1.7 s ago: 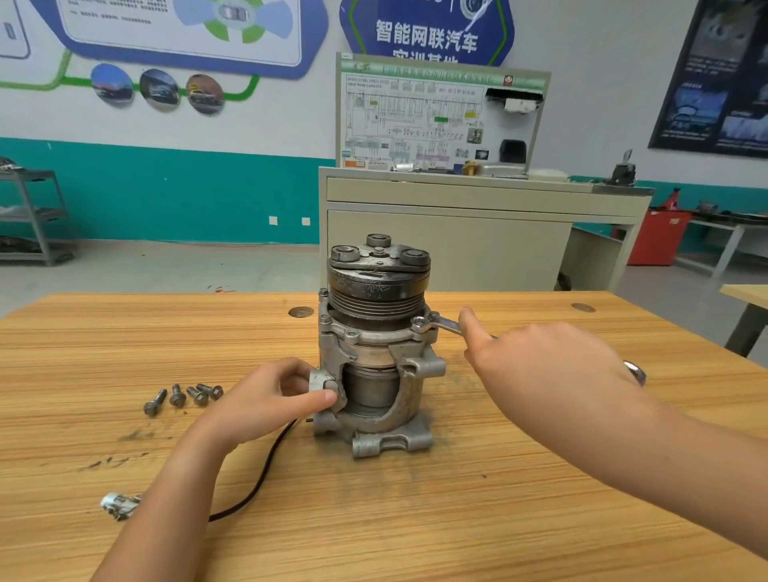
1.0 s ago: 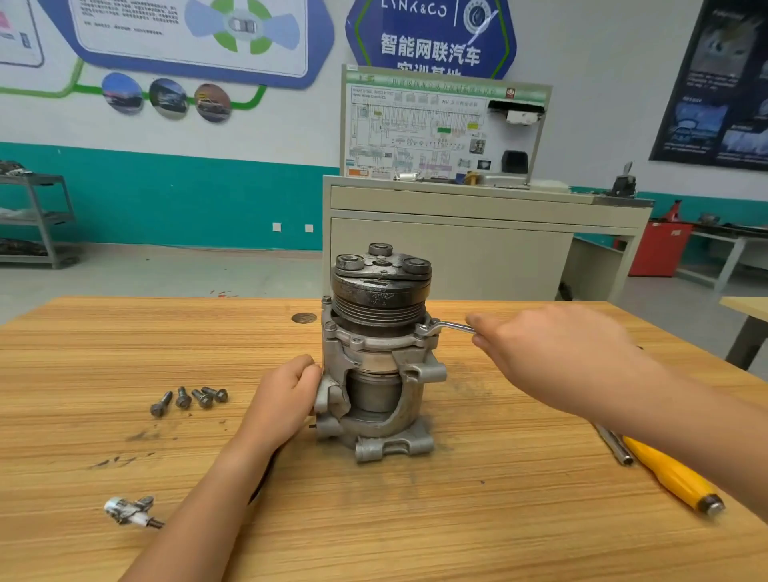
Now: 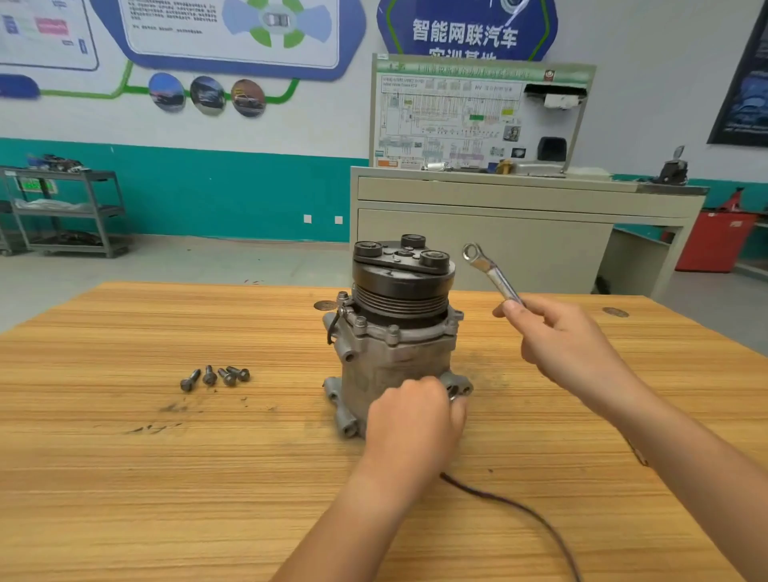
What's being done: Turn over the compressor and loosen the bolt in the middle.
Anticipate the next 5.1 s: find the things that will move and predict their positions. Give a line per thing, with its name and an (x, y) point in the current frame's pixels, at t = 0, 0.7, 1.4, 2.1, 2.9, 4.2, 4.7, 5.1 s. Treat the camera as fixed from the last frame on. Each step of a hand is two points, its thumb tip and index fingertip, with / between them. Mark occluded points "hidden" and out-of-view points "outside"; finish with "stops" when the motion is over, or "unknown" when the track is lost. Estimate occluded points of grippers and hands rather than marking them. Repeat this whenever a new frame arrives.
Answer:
silver offset ring wrench: (523, 311) (516, 350) (521, 367) (481, 298) (556, 350) (564, 257) (548, 359) (530, 358)
left hand: (463, 382)/(435, 391) (342, 299)/(353, 294) (346, 313)/(343, 300) (365, 322)/(342, 301) (372, 330)/(342, 319) (355, 332)/(341, 305) stops
right hand: (502, 298)/(491, 318) (500, 345)/(480, 344) (515, 356)/(449, 294) (502, 306)/(482, 301) (542, 342)/(483, 288) (550, 270)/(550, 220) (529, 350)/(471, 280) (498, 352)/(459, 287)

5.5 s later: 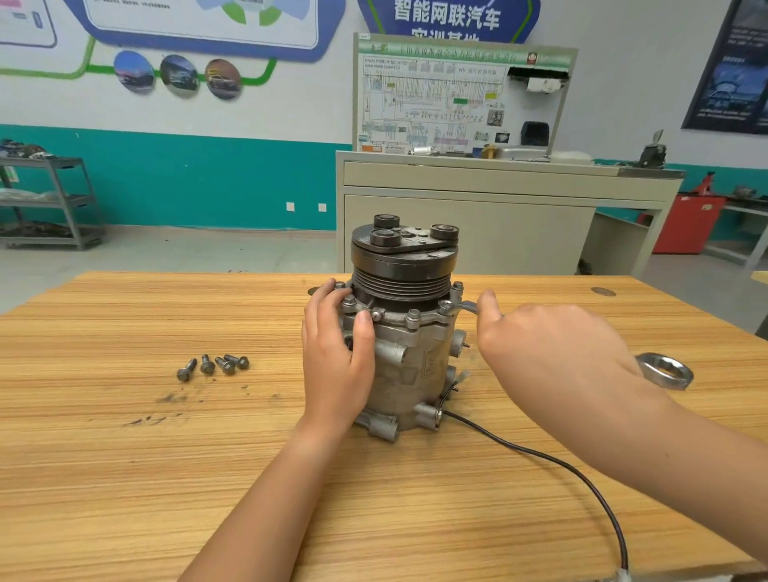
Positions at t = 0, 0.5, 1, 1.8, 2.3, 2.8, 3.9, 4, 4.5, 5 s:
silver offset ring wrench: (552, 335) (542, 306) (513, 239) (545, 335) (535, 280) (537, 239) (548, 330) (552, 327) (544, 324) (547, 331)
right hand: (521, 327)/(473, 266) (517, 293)/(471, 263) (496, 244)/(486, 226) (521, 334)/(472, 275) (527, 274)/(475, 264) (523, 259)/(516, 213) (513, 322)/(464, 261) (526, 320)/(471, 257) (507, 316)/(471, 275) (519, 323)/(474, 260)

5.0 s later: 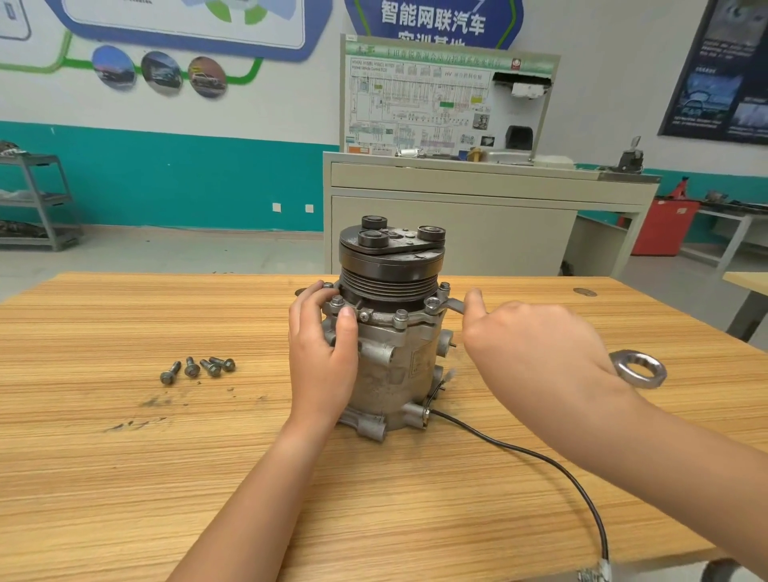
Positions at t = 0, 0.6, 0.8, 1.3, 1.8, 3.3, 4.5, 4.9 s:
silver offset ring wrench: (530, 331) (538, 323) (536, 312) (475, 273) (536, 335) (533, 332) (530, 299) (481, 273)
right hand: (504, 323)/(460, 261) (510, 314)/(462, 265) (504, 303)/(459, 269) (487, 281)/(474, 257) (505, 324)/(465, 270) (505, 322)/(471, 275) (502, 301)/(464, 273) (480, 272)/(472, 268)

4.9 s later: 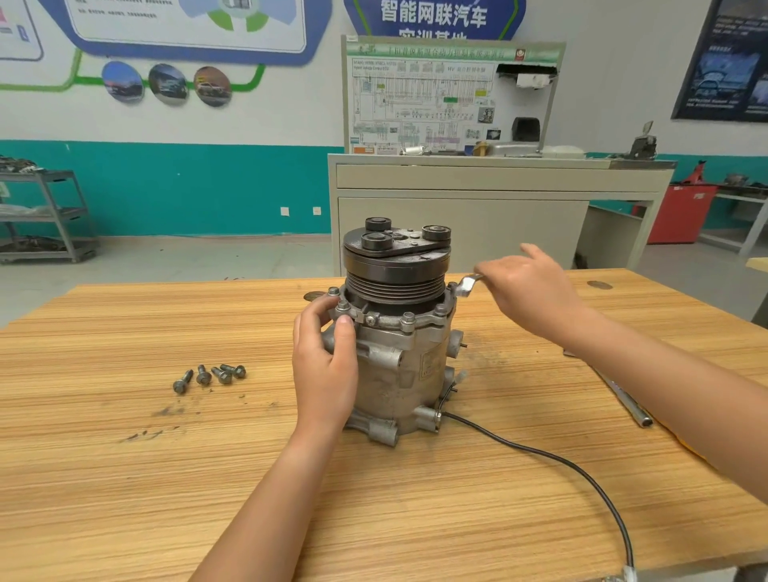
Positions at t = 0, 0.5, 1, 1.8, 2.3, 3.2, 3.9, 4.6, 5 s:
silver offset ring wrench: (490, 271) (556, 328) (555, 322) (544, 251) (552, 319) (546, 299) (541, 294) (555, 324) (554, 323)
left hand: (341, 313)/(345, 294) (342, 312)/(344, 294) (343, 312)/(344, 295) (342, 314)/(344, 296) (344, 315)/(344, 296) (344, 315)/(343, 297) (344, 317)/(340, 296) (408, 362)/(354, 285) (405, 376)/(352, 292)
right hand: (489, 271)/(480, 267) (535, 320)/(485, 268) (512, 317)/(469, 260) (532, 269)/(518, 232) (543, 318)/(488, 266) (527, 282)/(468, 267) (528, 309)/(489, 255) (534, 308)/(470, 258) (542, 314)/(470, 259)

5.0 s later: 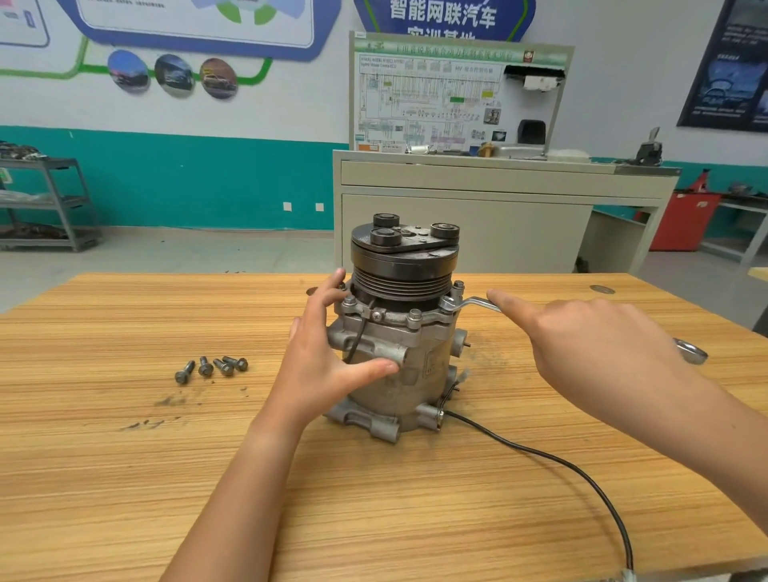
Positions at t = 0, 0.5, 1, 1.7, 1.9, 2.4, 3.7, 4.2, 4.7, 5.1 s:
silver offset ring wrench: (560, 323) (565, 320) (513, 269) (577, 304) (574, 308) (561, 325) (582, 315) (553, 318) (490, 267) (544, 237)
left hand: (410, 371)/(359, 287) (444, 360)/(385, 309) (415, 335)/(367, 281) (384, 332)/(353, 286) (385, 333)/(353, 289) (369, 328)/(360, 283) (379, 329)/(350, 283) stops
right hand: (549, 313)/(478, 256) (549, 314)/(500, 255) (545, 282)/(522, 279) (560, 299)/(515, 258) (568, 302)/(515, 263) (551, 326)/(498, 260) (557, 300)/(512, 256) (527, 311)/(491, 254) (510, 272)/(492, 272) (529, 256)/(531, 207)

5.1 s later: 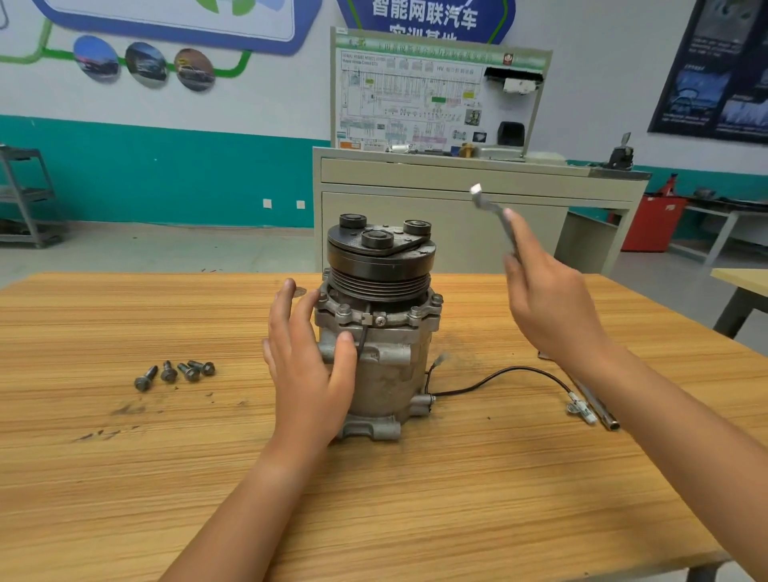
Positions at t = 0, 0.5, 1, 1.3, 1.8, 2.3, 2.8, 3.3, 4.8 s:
silver offset ring wrench: (514, 240) (532, 320) (516, 278) (445, 273) (537, 318) (530, 317) (487, 269) (522, 325) (500, 262)
right hand: (499, 258)/(501, 209) (521, 317)/(468, 263) (516, 276)/(478, 262) (456, 274)/(437, 269) (517, 315)/(481, 266) (510, 311)/(474, 273) (496, 267)/(474, 258) (485, 311)/(453, 273) (486, 268)/(471, 230)

